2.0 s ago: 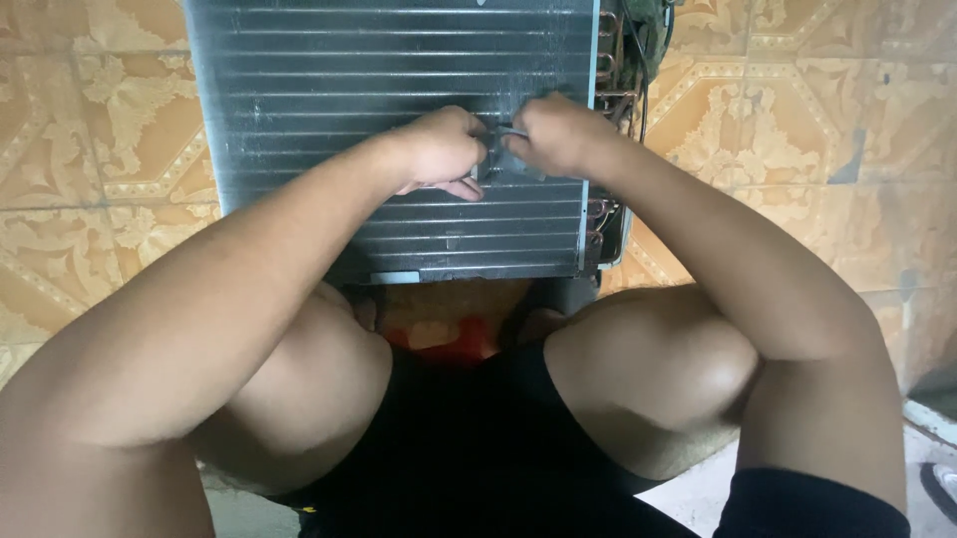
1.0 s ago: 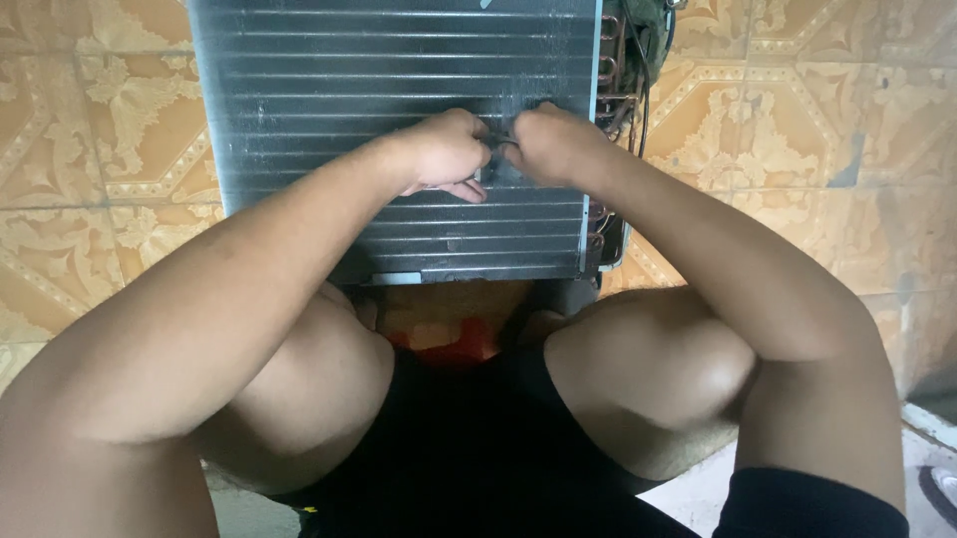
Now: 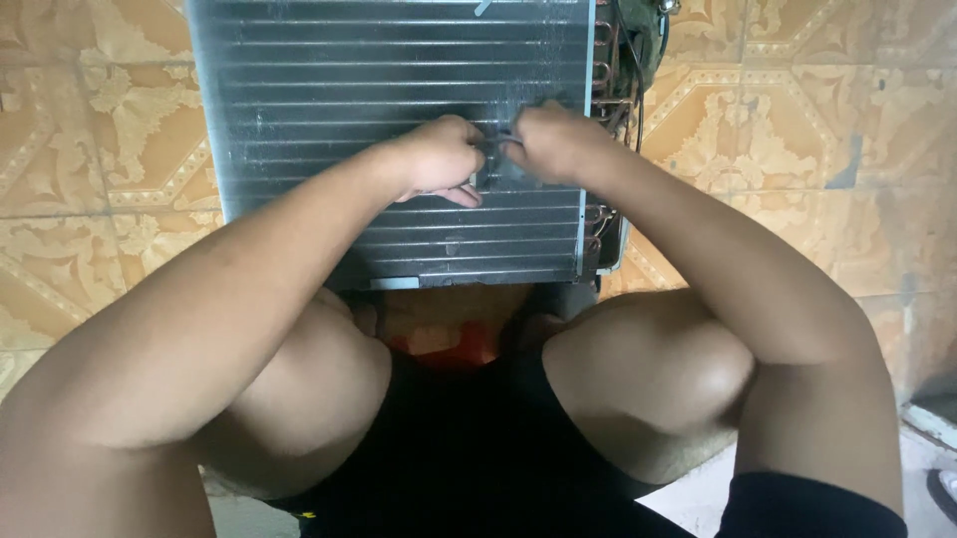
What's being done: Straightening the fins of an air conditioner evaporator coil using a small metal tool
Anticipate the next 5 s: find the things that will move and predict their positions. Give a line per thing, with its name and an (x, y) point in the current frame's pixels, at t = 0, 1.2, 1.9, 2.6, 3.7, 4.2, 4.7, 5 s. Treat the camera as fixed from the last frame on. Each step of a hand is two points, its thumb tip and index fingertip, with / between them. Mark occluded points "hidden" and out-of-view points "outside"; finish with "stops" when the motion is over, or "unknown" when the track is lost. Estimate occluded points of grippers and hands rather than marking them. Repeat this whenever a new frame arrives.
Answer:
bent metal bracket with hole: (471, 181) (473, 181) (475, 185) (471, 152) (460, 148) (456, 136) stops
left hand: (470, 163)/(482, 154) (479, 162)/(478, 142) (482, 170)/(492, 148) (479, 185)/(495, 147) (476, 177)/(483, 154) (476, 169)/(484, 143) stops
right hand: (510, 148)/(528, 161) (509, 143)/(526, 156) (516, 130)/(537, 146) (516, 133)/(533, 151) (510, 126)/(531, 142) (512, 131)/(533, 146) stops

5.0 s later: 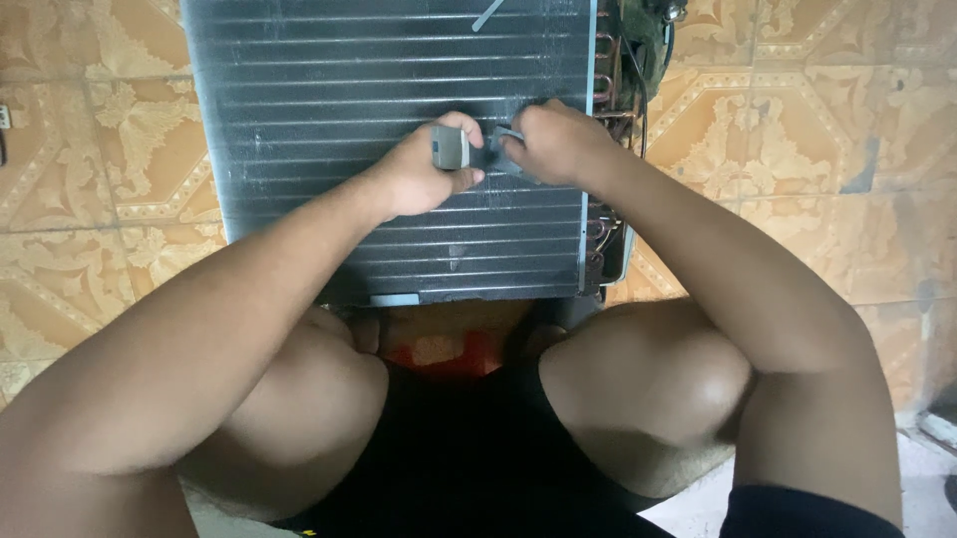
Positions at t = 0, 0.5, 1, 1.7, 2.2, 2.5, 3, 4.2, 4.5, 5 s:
bent metal bracket with hole: (450, 146) (458, 150) (456, 148) (458, 151) (455, 150) (457, 151) (460, 149) (461, 154) (457, 159) (466, 162)
flat gray metal scraper plate: (504, 151) (506, 151) (502, 151) (507, 162) (501, 152) (505, 154) (503, 154) (501, 157) (501, 136) (531, 127)
left hand: (475, 176)/(480, 149) (482, 178)/(486, 149) (481, 180)/(486, 151) (481, 180)/(487, 151) (481, 176)/(486, 150) (480, 178)/(487, 151) (481, 176)/(488, 148) (481, 184)/(489, 154) (482, 186)/(491, 158) (491, 196)/(474, 127)
right hand: (510, 143)/(531, 156) (512, 140)/(525, 147) (511, 144)/(524, 158) (503, 147)/(515, 165) (508, 142)/(519, 159) (511, 146)/(523, 158) (511, 145)/(524, 158) (508, 146)/(522, 165) (508, 123)/(530, 148) (518, 145)/(544, 151)

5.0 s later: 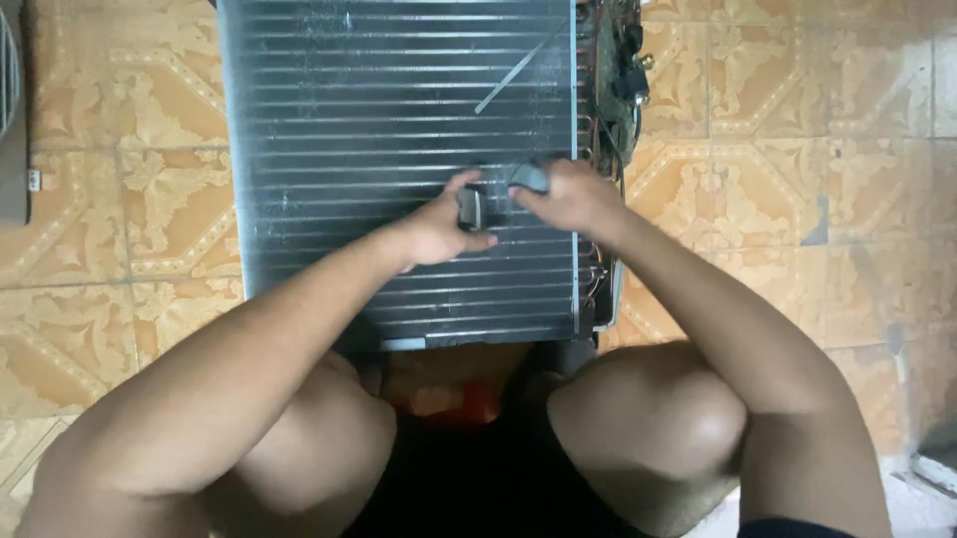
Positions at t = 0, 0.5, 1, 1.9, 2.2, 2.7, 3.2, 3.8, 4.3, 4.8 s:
bent metal bracket with hole: (473, 208) (475, 209) (475, 209) (470, 211) (459, 209) (459, 219) (459, 231) stops
flat gray metal scraper plate: (528, 178) (580, 194) (576, 210) (552, 221) (565, 216) (532, 220) (524, 224) (521, 226) (517, 230) (511, 232)
left hand: (495, 238)/(478, 178) (430, 245)/(415, 164) (444, 245)/(448, 158) (485, 232)/(491, 192) (482, 231)/(486, 195) (484, 249)/(490, 207) (483, 255)/(488, 218) stops
right hand: (517, 193)/(540, 198) (574, 219)/(587, 176) (590, 248)/(599, 203) (560, 237)/(580, 222) (573, 240)/(590, 220) (542, 243)/(557, 220) (539, 245)/(540, 215) (539, 237)/(539, 217) (537, 237)/(547, 231) (530, 242)/(549, 248)

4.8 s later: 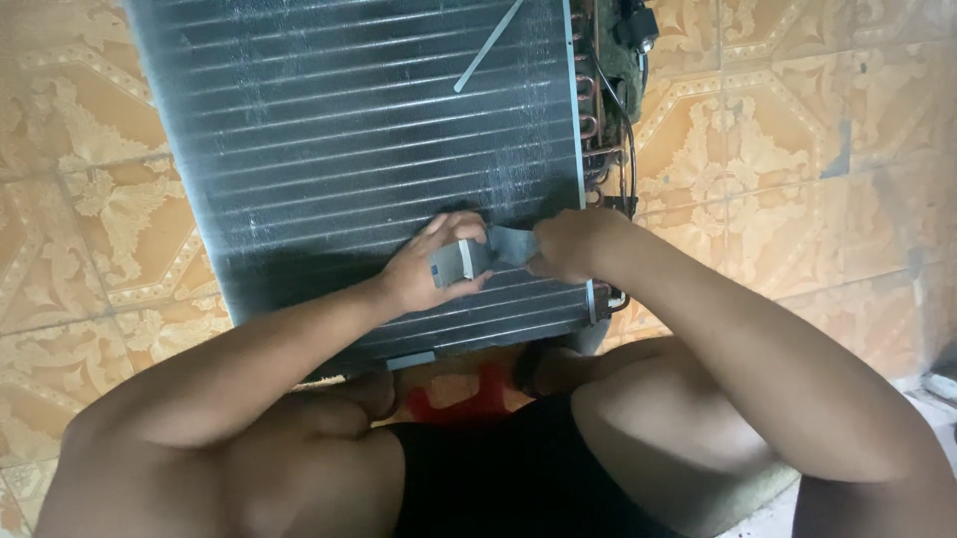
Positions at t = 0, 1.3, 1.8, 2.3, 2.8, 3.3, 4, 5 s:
flat gray metal scraper plate: (513, 247) (506, 245) (504, 245) (503, 242) (500, 246) (537, 240) (518, 235) (517, 242)
left hand: (485, 281)/(487, 236) (485, 275)/(485, 238) (483, 270)/(487, 232) (487, 274)/(490, 235) (492, 276)/(498, 234) (491, 287)/(486, 217) (491, 284)/(482, 243) (489, 274)/(486, 236)
right hand: (535, 259)/(556, 259) (515, 239)/(527, 238) (513, 235)/(525, 249) (511, 229)/(527, 246) (513, 241)/(523, 255) (548, 231)/(563, 254) (526, 220)/(534, 232) (527, 225)/(528, 232)

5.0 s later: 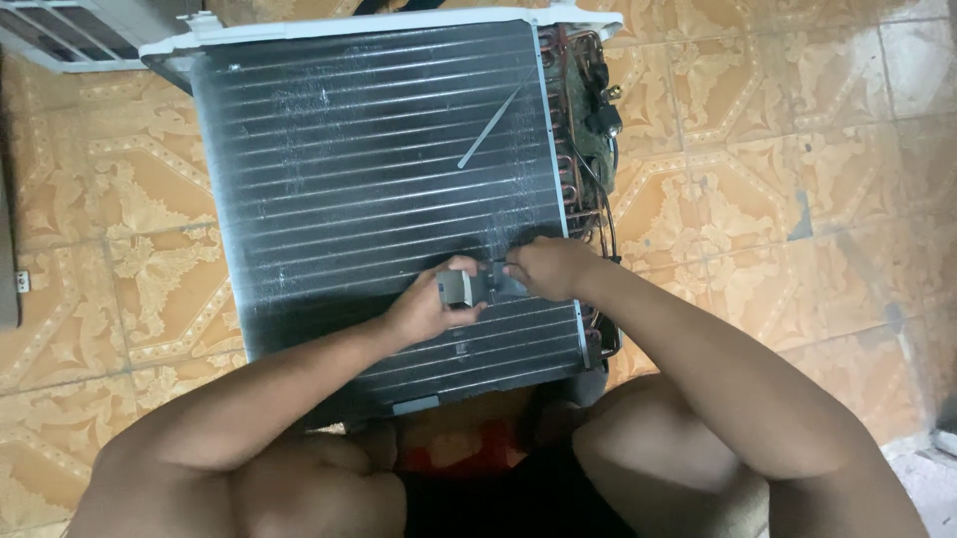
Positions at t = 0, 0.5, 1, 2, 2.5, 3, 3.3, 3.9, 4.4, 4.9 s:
flat gray metal scraper plate: (507, 279) (505, 271) (505, 271) (495, 268) (496, 275) (494, 274) (490, 277) (497, 261) (492, 259) (495, 267)
right hand: (515, 263)/(517, 271) (509, 256)/(515, 267) (512, 258)/(517, 267) (501, 264)/(511, 265) (503, 266)/(521, 275) (503, 268)/(523, 278) (503, 272)/(513, 280) (504, 249)/(524, 267) (497, 248)/(518, 263) (503, 256)/(521, 268)

